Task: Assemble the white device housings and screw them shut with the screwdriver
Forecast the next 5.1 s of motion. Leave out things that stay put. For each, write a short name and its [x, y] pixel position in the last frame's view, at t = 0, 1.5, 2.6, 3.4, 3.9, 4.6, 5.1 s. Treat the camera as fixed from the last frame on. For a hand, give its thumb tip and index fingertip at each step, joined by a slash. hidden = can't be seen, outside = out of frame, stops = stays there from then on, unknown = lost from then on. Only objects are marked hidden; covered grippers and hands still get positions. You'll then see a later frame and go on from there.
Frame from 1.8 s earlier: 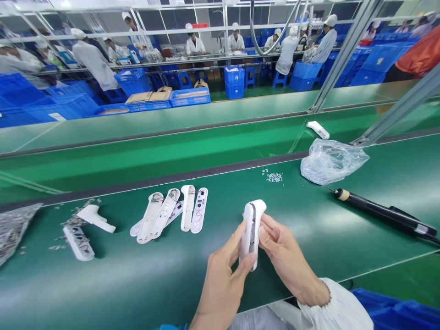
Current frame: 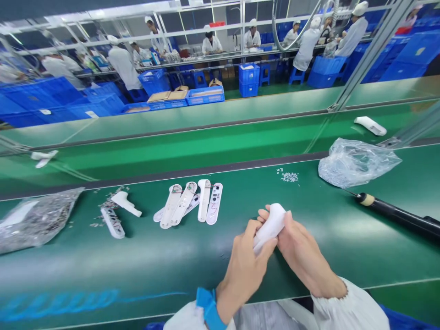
white two-part device housing: [269, 228] [316, 203] stops
white two-part device housing: [209, 202] [226, 209] [271, 225] [267, 222] [268, 223] [270, 229] [270, 239]
left hand: [277, 236]/[272, 232] [213, 209]/[217, 214] [264, 233]/[255, 217] [263, 239]/[260, 218] [266, 240]/[262, 217] [274, 236]/[275, 231] [265, 225]/[278, 249]
right hand: [286, 209]/[266, 207] [272, 199]/[268, 188] [277, 199]/[272, 216] [272, 215]/[260, 207] [273, 214]/[260, 209] [263, 210]/[266, 214] [272, 211]/[256, 214]

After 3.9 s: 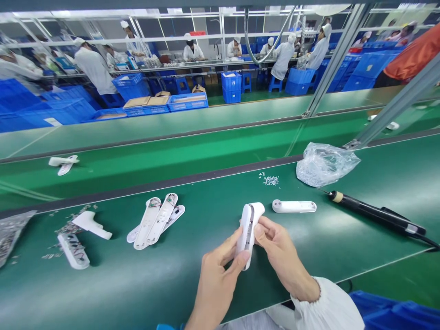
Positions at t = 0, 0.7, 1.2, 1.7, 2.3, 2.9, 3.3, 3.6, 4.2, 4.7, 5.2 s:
white two-part device housing: [294, 206] [294, 206] [294, 206] [294, 206] [294, 206] [281, 217] stops
white two-part device housing: [248, 235] [251, 241] [248, 254] [255, 236] [241, 240] [253, 222] stops
white two-part device housing: [163, 218] [163, 218] [163, 218] [163, 218] [163, 218] [163, 218] [171, 214] [217, 232] [245, 232] [250, 239] [245, 236]
left hand: [250, 250]/[246, 226] [258, 245]/[260, 239] [249, 235]/[262, 258] [255, 247]/[252, 241] [245, 239]/[246, 241] [235, 230]/[237, 218] [164, 221]/[165, 223] [210, 232]/[213, 242] [241, 257]/[242, 249] [236, 248]/[237, 230] [243, 254]/[244, 229]
right hand: [255, 223]/[244, 218] [246, 219]/[251, 222] [254, 220]/[240, 224] [268, 213]/[247, 218] [266, 223]/[258, 215] [285, 226]/[290, 215] [264, 223]/[264, 212] [245, 211]/[228, 209] [258, 208]/[249, 208] [257, 214]/[248, 233] [254, 223]/[241, 217]

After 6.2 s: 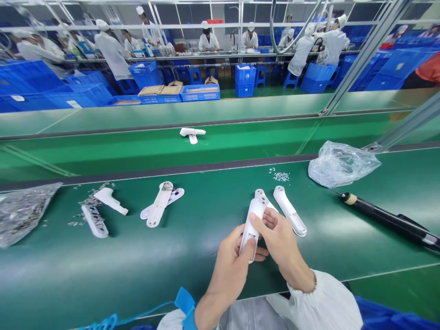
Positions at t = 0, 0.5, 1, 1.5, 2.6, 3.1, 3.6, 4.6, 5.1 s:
white two-part device housing: [252, 231] [253, 234] [256, 223] [253, 234] [253, 203] stops
white two-part device housing: [192, 134] [192, 134] [192, 134] [192, 134] hidden hidden [259, 184] [261, 232] [253, 223]
left hand: [260, 234]/[261, 225] [246, 227]/[267, 241] [254, 238]/[252, 223] [254, 227]/[257, 246] unknown
right hand: [252, 214]/[251, 211] [253, 213]/[252, 216] [272, 204]/[253, 205] [264, 215]/[251, 215] [299, 213]/[298, 211] [249, 222]/[241, 219] [287, 184]/[266, 181] [263, 206]/[254, 224] [257, 218]/[247, 207]

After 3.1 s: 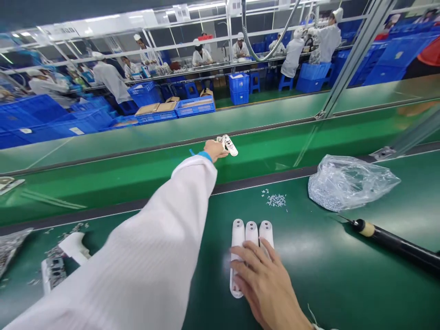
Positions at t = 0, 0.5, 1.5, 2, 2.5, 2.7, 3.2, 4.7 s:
white two-part device housing: hidden [196, 323] outside outside outside outside outside outside
right hand: [238, 276]/[229, 271] [275, 243]/[252, 226] [250, 265]/[241, 287] [238, 295]/[231, 262] [239, 300]/[230, 266] [235, 297]/[233, 268] [232, 281]/[241, 278] [251, 282]/[232, 273]

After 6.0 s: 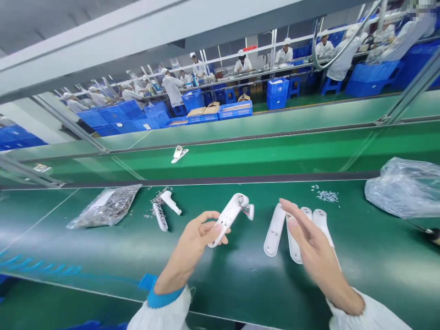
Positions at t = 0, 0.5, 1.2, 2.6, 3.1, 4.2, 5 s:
white two-part device housing: [230, 217] [294, 237] [296, 237] [300, 242] [302, 249] [297, 246] [251, 215]
left hand: [225, 223]/[223, 218] [287, 254]/[287, 242] [293, 260]/[290, 243] [301, 264]/[293, 232] [309, 257]/[302, 236] [300, 255]/[297, 249] [257, 231]/[253, 216]
right hand: [291, 221]/[283, 205] [318, 218]/[299, 214] [320, 217]/[305, 214] [310, 233]/[294, 218] [297, 229]/[295, 230] [317, 220]/[287, 224] [319, 232]/[326, 214]

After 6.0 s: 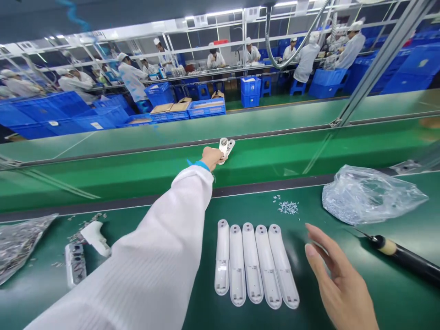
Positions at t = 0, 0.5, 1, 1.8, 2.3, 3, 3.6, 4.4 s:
white two-part device housing: [225, 149] hidden hidden hidden outside outside outside outside
left hand: [228, 146]/[226, 147] [239, 269]/[236, 264] [242, 318]/[249, 303] [241, 320]/[244, 283] outside/[246, 283] [260, 329]/[267, 305] [237, 311]/outside [239, 309]/outside
right hand: [308, 250]/[309, 230] [309, 249]/[271, 232] [282, 261]/[265, 250] [260, 292]/[245, 267] [261, 298]/[246, 264] [247, 286]/[254, 267] [248, 302]/[241, 283] [258, 296]/[243, 278]

